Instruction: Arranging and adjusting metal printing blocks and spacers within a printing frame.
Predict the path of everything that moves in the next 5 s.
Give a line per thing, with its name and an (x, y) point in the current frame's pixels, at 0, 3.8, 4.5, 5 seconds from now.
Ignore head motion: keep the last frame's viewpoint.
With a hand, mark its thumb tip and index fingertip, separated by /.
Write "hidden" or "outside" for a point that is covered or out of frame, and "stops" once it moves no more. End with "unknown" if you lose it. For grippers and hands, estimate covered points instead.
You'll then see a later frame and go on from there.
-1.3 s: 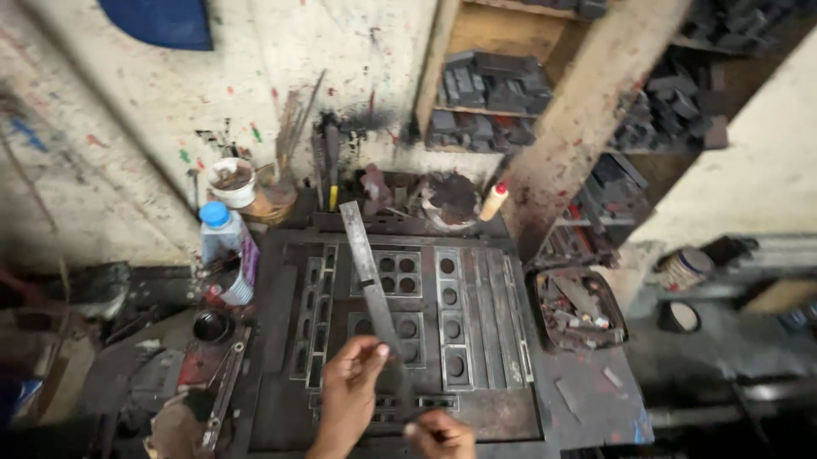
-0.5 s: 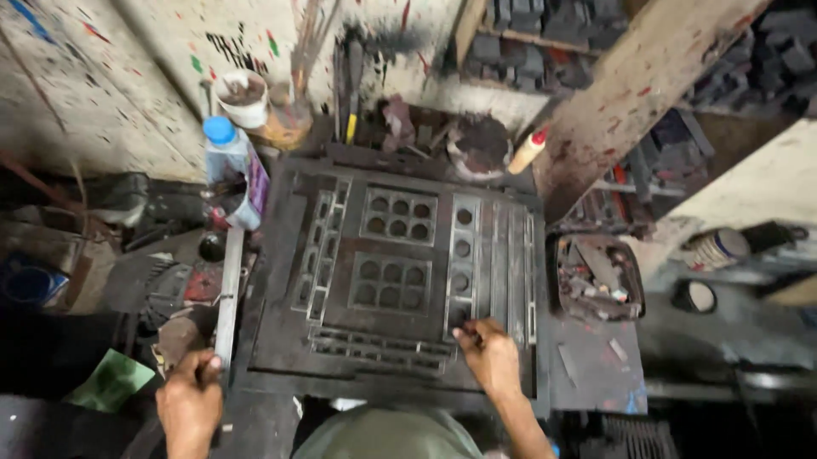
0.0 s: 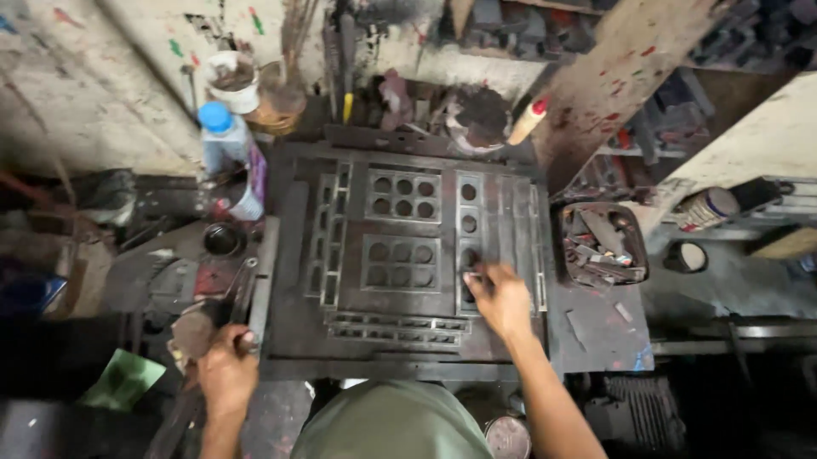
steel ruler: (258, 312) hidden hidden (326, 364)
right hand: (471, 278)/(486, 275) outside outside unknown

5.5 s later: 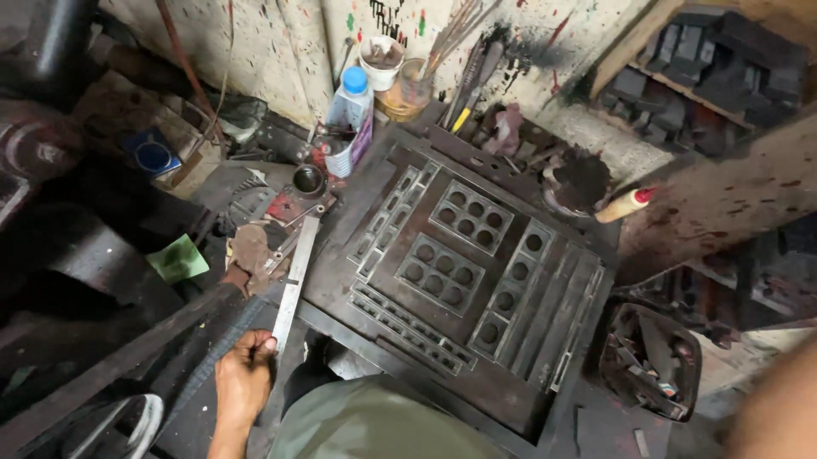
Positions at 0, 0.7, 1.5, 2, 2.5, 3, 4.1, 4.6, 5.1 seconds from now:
steel ruler: (286, 312) (254, 289) (259, 276) (274, 261) (287, 248) (300, 242) (315, 227) (322, 237) (320, 245)
flat dark spacer strip: (364, 208) (352, 195) (350, 185) (375, 205) (768, 352) outside hidden hidden hidden
left hand: (271, 341)/(269, 338) (237, 314)/(237, 310) (239, 301)/(242, 297) unknown
right hand: (761, 178)/(783, 168) (324, 251)/(341, 217) (336, 227)/(353, 205) (391, 224)/(390, 224) (681, 409)/(687, 394) (795, 311)/(786, 309) (521, 380)/(548, 361) (537, 381)/(552, 375) (541, 366)/(535, 364)

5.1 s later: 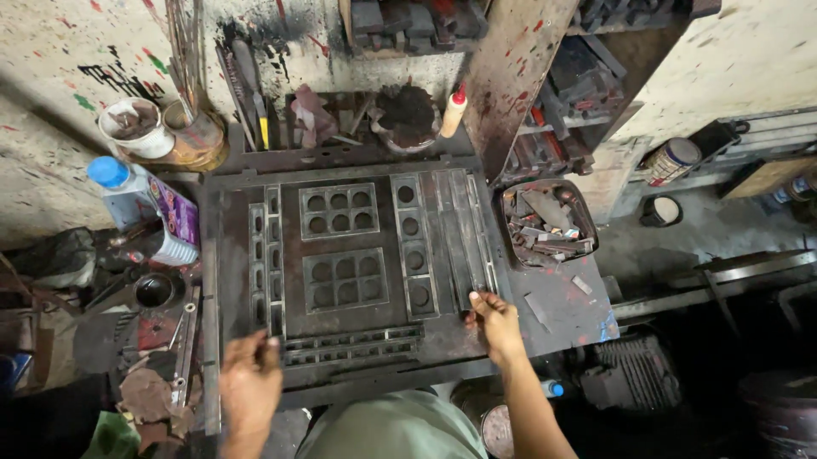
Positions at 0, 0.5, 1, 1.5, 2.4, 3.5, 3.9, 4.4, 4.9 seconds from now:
long grooved metal bar: (462, 263) (425, 286) (350, 317) (359, 324) (353, 313) (361, 315) (325, 340) (268, 374) (216, 425)
long grooved metal bar: (444, 264) (444, 264) (444, 264) (444, 264) (364, 305) (374, 311) (338, 334) (286, 366) (244, 413)
long grooved metal bar: (477, 259) (477, 259) (477, 259) (477, 259) (476, 258) (392, 311) (346, 330) (292, 365) (247, 417)
left hand: (268, 342)/(262, 333) (398, 334)/(388, 317) (355, 318)/(363, 312) (359, 324)/(368, 321) (355, 320)/(365, 310) (374, 319)/(385, 317) (348, 346)/(353, 337) (292, 382)/(296, 372) (231, 439)/(240, 414)
right hand: (474, 297)/(471, 298) (449, 335)/(441, 329) (451, 307)/(464, 308) (459, 301)/(461, 304) (450, 297)/(470, 299) (405, 344)/(411, 343) (364, 374)/(373, 371) (309, 413)/(318, 409) (360, 378)/(361, 383)

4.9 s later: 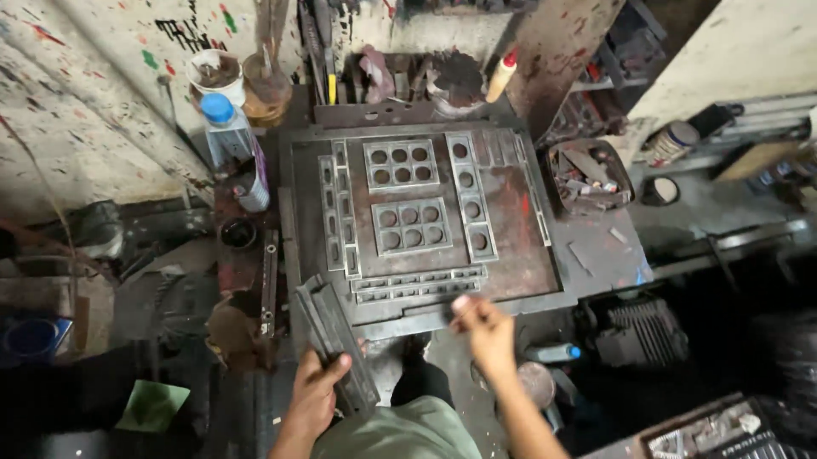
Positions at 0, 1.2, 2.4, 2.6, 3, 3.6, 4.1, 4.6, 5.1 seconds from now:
long grooved metal bar: (323, 347) (312, 342) (362, 314) (367, 312) (360, 319) (357, 323) (351, 319) (360, 307) (388, 267)
long grooved metal bar: (334, 344) (321, 340) (368, 314) (372, 312) (365, 319) (362, 323) (356, 319) (366, 308) (392, 269)
long grooved metal bar: (347, 342) (341, 332) (386, 305) (392, 305) (384, 313) (381, 315) (374, 310) (383, 300) (408, 263)
bunch of short metal spacers: (494, 149) (491, 150) (492, 148) (491, 146) (496, 148) (493, 146) (483, 146) (486, 154) (495, 168)
left hand: (347, 354)/(346, 336) (341, 348)/(332, 328) (383, 320)/(378, 302) (390, 318)/(387, 302) (384, 323)/(378, 305) (379, 326)/(371, 308) (377, 323)/(369, 306) (381, 311)/(370, 293) (405, 263)/(407, 254)
right hand: (458, 302)/(455, 309) (504, 147)/(497, 153) (512, 146)/(509, 163) (507, 140)/(513, 157) (498, 145)/(508, 145) (493, 165)/(492, 143) (473, 163)/(495, 158) (477, 175)/(501, 165) (488, 184)/(500, 184)

